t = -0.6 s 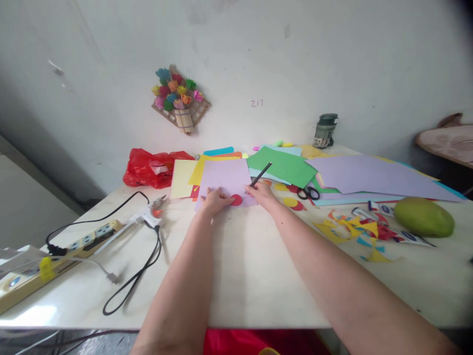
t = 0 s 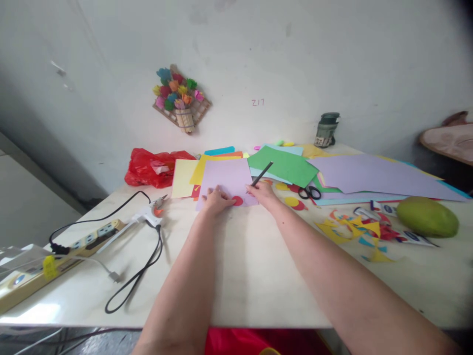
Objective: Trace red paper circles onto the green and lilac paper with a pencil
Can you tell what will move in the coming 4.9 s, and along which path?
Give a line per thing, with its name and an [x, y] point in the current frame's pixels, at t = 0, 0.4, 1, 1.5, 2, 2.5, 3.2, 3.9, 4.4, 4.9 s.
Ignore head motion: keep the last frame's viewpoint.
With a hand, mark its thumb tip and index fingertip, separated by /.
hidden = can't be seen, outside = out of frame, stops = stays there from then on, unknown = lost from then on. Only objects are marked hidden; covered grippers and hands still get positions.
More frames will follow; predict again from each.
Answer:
black pencil: [262, 175] [262, 174] [256, 173] [250, 177] [249, 178] [255, 176] [250, 178] stops
left hand: [236, 201]/[228, 201] [239, 201]/[230, 187] [238, 201]/[227, 185] [233, 197]/[225, 187] [238, 202]/[232, 199] stops
right hand: [246, 186]/[247, 189] [246, 185]/[247, 188] [239, 183]/[239, 187] [236, 190]/[238, 192] [237, 189]/[239, 192] [239, 185]/[239, 188] [237, 190]/[241, 191] stops

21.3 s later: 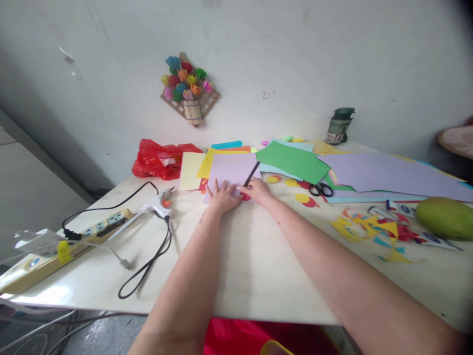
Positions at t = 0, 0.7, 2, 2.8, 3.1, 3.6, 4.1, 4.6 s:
black pencil: [251, 175] [254, 173] [257, 172] [272, 171] stops
red paper circle: [245, 196] [246, 196] hidden [245, 195] [238, 192] [222, 189] [227, 189] [243, 193]
right hand: [239, 188]/[241, 188] [240, 186]/[243, 187] [246, 184]/[246, 186] [254, 173]/[254, 178] [255, 173]/[254, 178] [261, 173]/[258, 174] [257, 171]/[255, 173] [255, 174]/[252, 179]

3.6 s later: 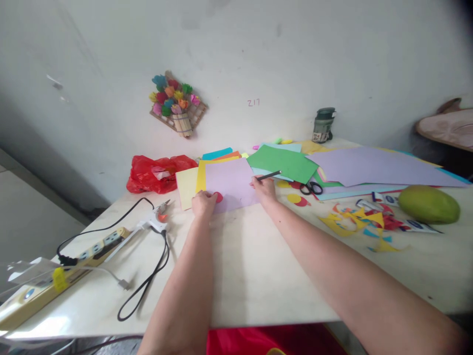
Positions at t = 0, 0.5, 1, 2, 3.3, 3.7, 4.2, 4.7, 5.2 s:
black pencil: [267, 177] [264, 176] [263, 175] [261, 176] stops
red paper circle: [217, 197] [221, 196] [238, 199] stops
left hand: [217, 194]/[214, 198] [221, 193]/[217, 197] [233, 197]/[231, 201] [235, 201]/[231, 202] [242, 202]/[232, 198] stops
right hand: [253, 178]/[251, 179] [249, 176]/[247, 178] [247, 180]/[246, 184] [246, 181]/[245, 185] [241, 185]/[241, 190] stops

